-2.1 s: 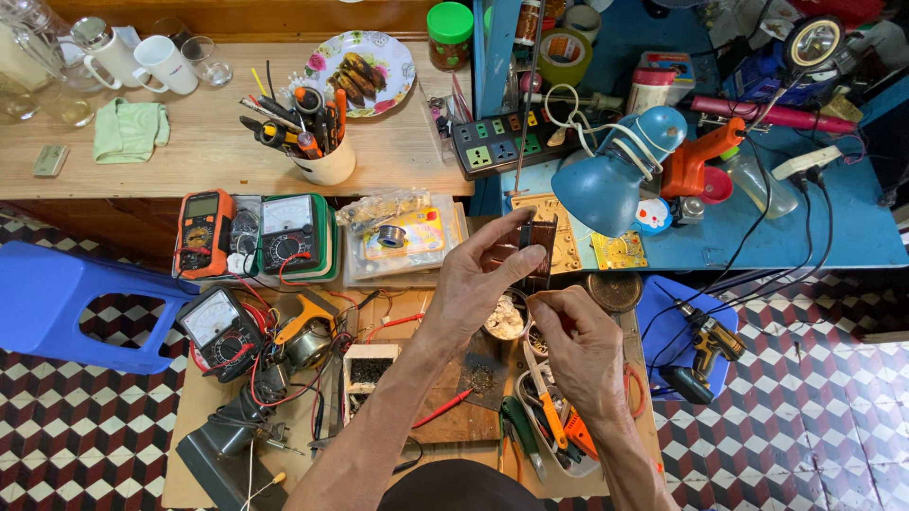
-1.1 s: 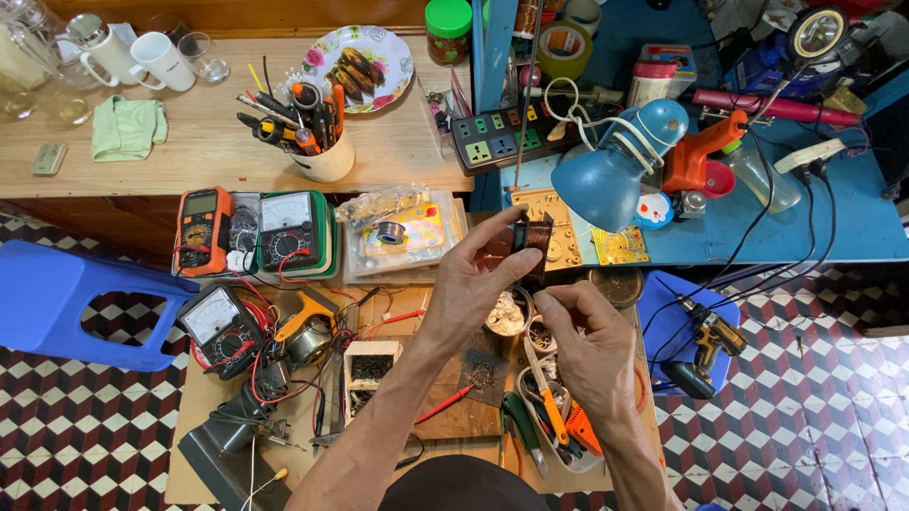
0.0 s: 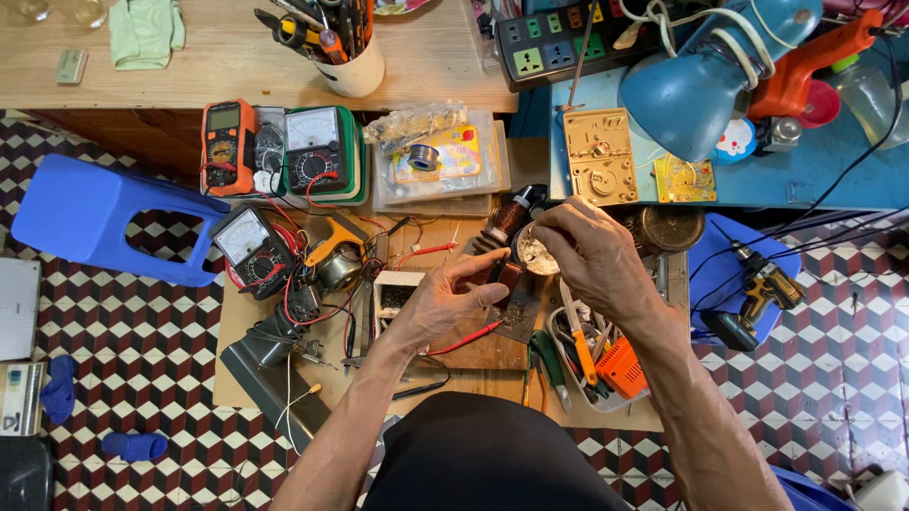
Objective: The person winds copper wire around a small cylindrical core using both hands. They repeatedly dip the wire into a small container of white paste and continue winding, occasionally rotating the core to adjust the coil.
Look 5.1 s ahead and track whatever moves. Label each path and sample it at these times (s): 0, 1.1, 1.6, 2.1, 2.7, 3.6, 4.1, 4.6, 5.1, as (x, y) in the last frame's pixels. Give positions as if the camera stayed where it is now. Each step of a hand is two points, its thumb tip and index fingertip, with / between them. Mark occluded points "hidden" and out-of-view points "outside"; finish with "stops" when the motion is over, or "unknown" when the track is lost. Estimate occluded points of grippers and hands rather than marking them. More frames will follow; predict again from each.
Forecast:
black bobbin with copper coil: (506, 278) (533, 276) (531, 252) (540, 208) (535, 209) (528, 211) (528, 211) (526, 213) (506, 218)
left hand: (504, 292)/(508, 251) (532, 294)/(533, 253) (531, 263)/(533, 226) (545, 219)/(537, 180) (541, 218)/(533, 181) (531, 215)/(523, 179) (531, 217)/(524, 182) (531, 225)/(523, 186) (508, 241)/(506, 187)
right hand: (540, 230)/(540, 223) (567, 221)/(571, 219) (550, 247)/(549, 247) (544, 266)/(544, 260) (540, 265)/(540, 261) (526, 271)/(525, 268) (531, 271)/(530, 266) (534, 273)/(531, 269) (537, 232)/(540, 231)

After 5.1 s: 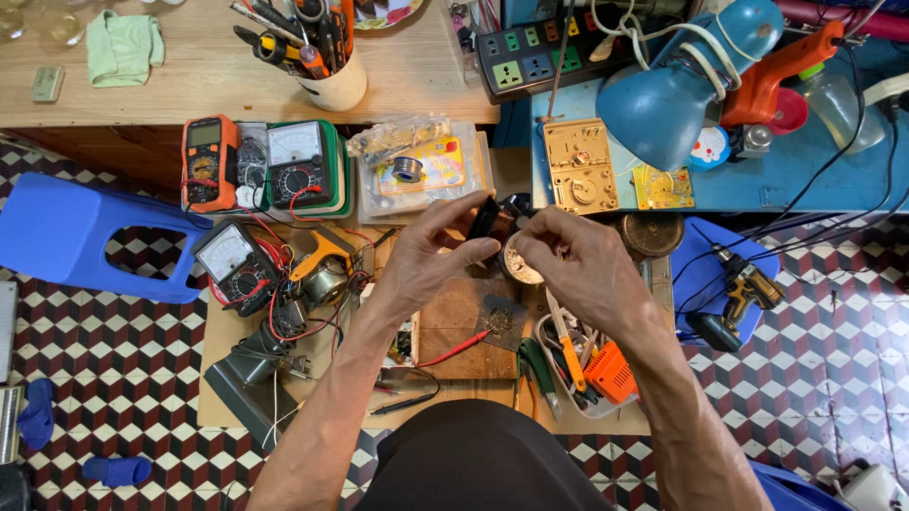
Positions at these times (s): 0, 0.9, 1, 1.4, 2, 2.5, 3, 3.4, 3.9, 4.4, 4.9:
black bobbin with copper coil: (490, 227) (551, 231) (550, 241) (541, 240) (540, 242) (539, 237) (538, 236) (540, 240) (539, 209) stops
left hand: (493, 250)/(489, 197) (540, 264)/(557, 189) (538, 271)/(556, 205) (537, 263)/(543, 210) (536, 268)/(539, 215) (535, 264)/(538, 210) (533, 266)/(536, 212) (536, 266)/(541, 213) (538, 220)/(530, 174) stops
right hand: (521, 240)/(523, 240) (604, 203)/(604, 188) (594, 191)/(587, 171) (583, 174)/(590, 171) (579, 180)/(585, 177) (579, 176)/(587, 170) (577, 174)/(586, 171) (572, 186)/(579, 185) (547, 246)/(544, 242) (544, 262)/(544, 257) (541, 268)/(541, 262)

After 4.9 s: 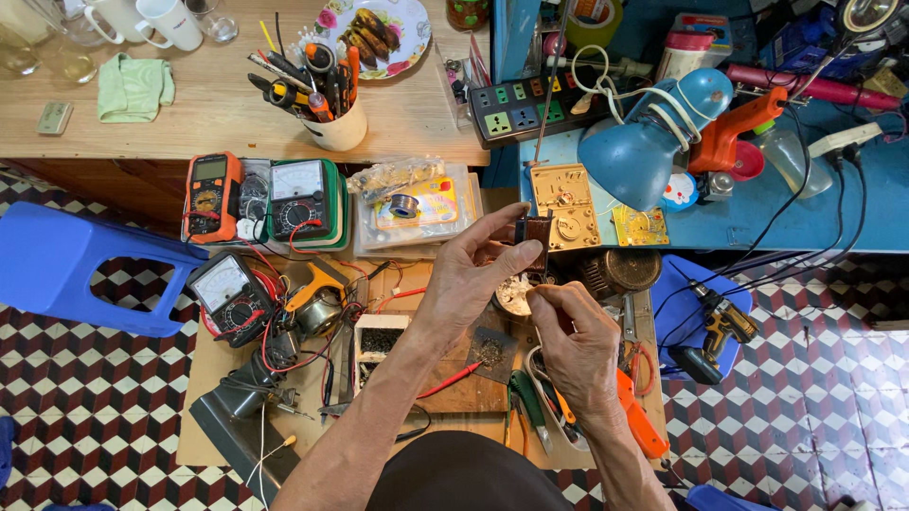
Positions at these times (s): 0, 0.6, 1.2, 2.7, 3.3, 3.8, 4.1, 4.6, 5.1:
black bobbin with copper coil: (531, 240) (530, 238) (504, 289) (512, 279) (514, 259) (513, 258) (513, 255) (491, 259) (474, 290)
left hand: (534, 252)/(526, 209) (532, 256)/(521, 210) (500, 308)/(501, 267) (507, 284)/(513, 257) (517, 260)/(504, 233) (518, 265)/(506, 233) (519, 265)/(504, 227) (500, 278)/(492, 229) (477, 305)/(478, 272)
right hand: (532, 298)/(532, 293) (532, 299)/(531, 298) (524, 258)/(525, 251) (529, 279)/(520, 279) (522, 296)/(523, 295) (523, 296)/(521, 295) (519, 296)/(519, 298) (508, 283)/(512, 279) (493, 279)/(495, 272)

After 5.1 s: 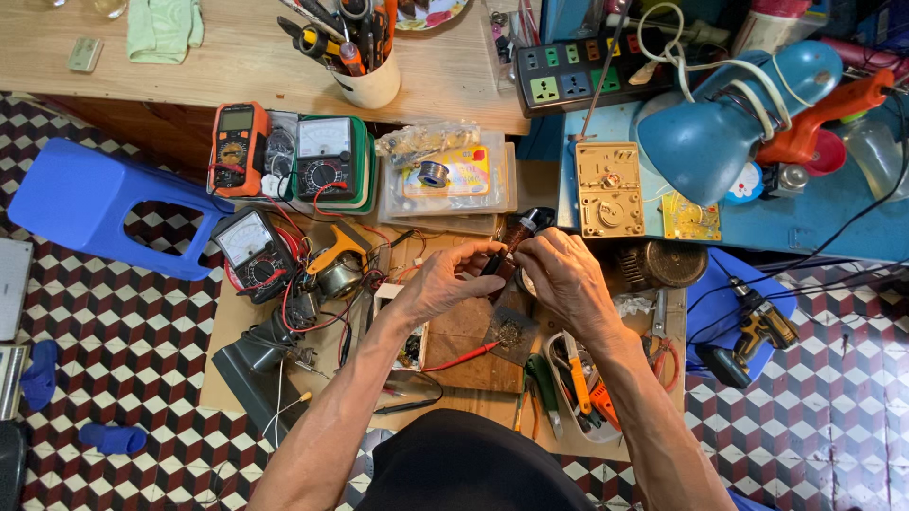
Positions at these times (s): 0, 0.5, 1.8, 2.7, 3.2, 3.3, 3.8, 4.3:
black bobbin with copper coil: (498, 270) (497, 278) (433, 285) (426, 216) (419, 219) (418, 217) (418, 223) (412, 258)
copper wire spool on metal spindle: (521, 233) (521, 233) (514, 249) (510, 266) (497, 268) (485, 267) (473, 260) (464, 249)
left hand: (500, 286)/(504, 251) (500, 287)/(506, 255) (448, 280)/(455, 268) (432, 201)/(443, 187) (418, 205)/(428, 190) (416, 204)/(426, 187) (415, 211)/(426, 197) (419, 248)/(434, 231)
right hand: (520, 261)/(523, 254) (517, 259)/(522, 254) (536, 219)/(544, 215) (516, 222)/(536, 218) (494, 230)/(530, 193) (481, 228)/(519, 184) (463, 224)/(502, 179) (492, 230)/(488, 217)

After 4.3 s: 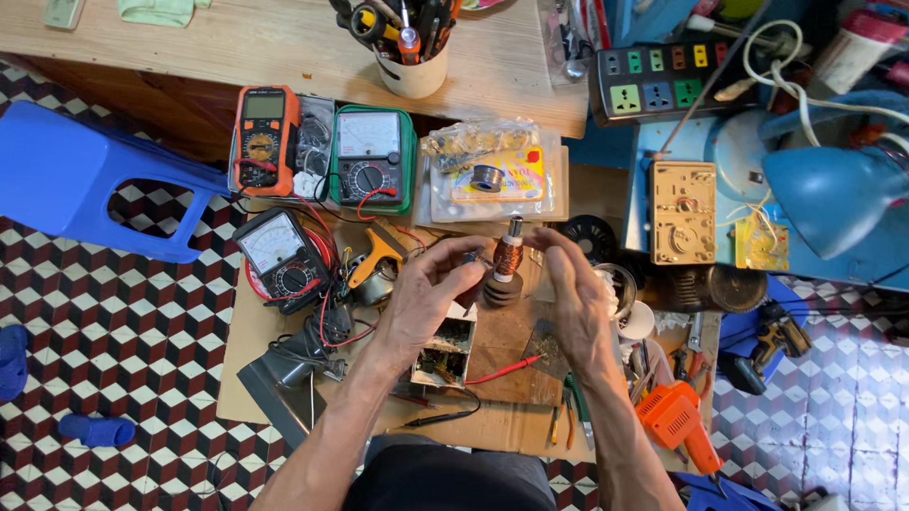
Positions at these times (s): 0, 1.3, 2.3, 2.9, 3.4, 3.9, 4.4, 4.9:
black bobbin with copper coil: (469, 277) outside outside outside (524, 490) outside (576, 395) (609, 333)
left hand: (479, 267)/(490, 247) outside outside outside (528, 499)/(526, 452) outside/(593, 494) (590, 405)/(588, 350) (613, 350)/(623, 298)
right hand: (559, 251)/(544, 231) outside/(525, 467) outside outside outside/(736, 505) outside/(655, 497) (623, 372)/(615, 356) (633, 302)/(632, 297)

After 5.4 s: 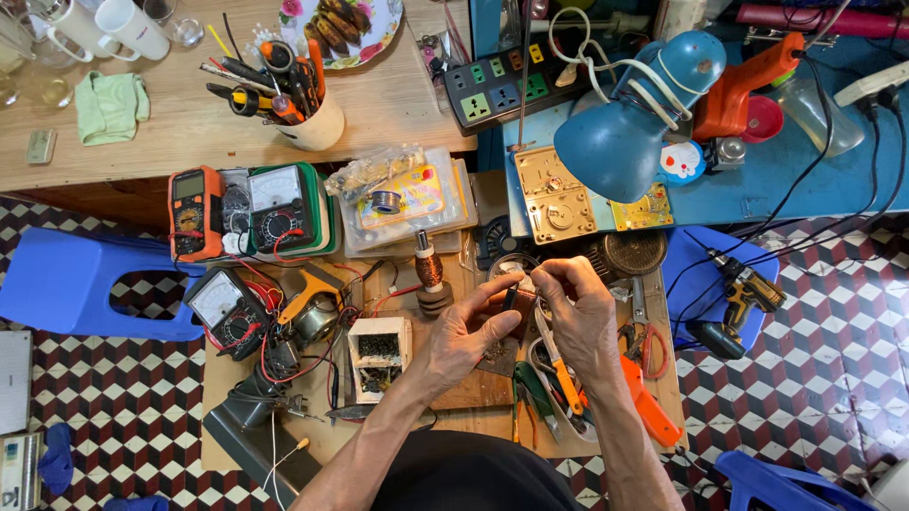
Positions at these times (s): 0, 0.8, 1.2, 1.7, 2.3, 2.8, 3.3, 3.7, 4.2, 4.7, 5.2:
black bobbin with copper coil: (517, 308) (512, 319) (516, 286) (508, 270) (537, 259) (548, 252) (546, 253) (537, 260) (524, 299) (524, 303) (522, 307)
left hand: (514, 320)/(518, 279) (503, 329)/(509, 291) (507, 294)/(504, 256) (502, 277)/(501, 236) (532, 274)/(531, 223) (544, 267)/(543, 215) (541, 267)/(540, 216) (533, 276)/(534, 224) (517, 315)/(526, 267) (518, 322)/(526, 275) (514, 329)/(523, 283)
right hand: (536, 276)/(539, 272) (531, 294)/(528, 291) (529, 313)/(521, 309) (511, 331)/(510, 326) (530, 316)/(530, 310) (538, 316)/(538, 307) (536, 322)/(534, 313) (539, 329)/(541, 319) (540, 279)/(543, 264) (541, 285)/(542, 271) (541, 280)/(540, 270)

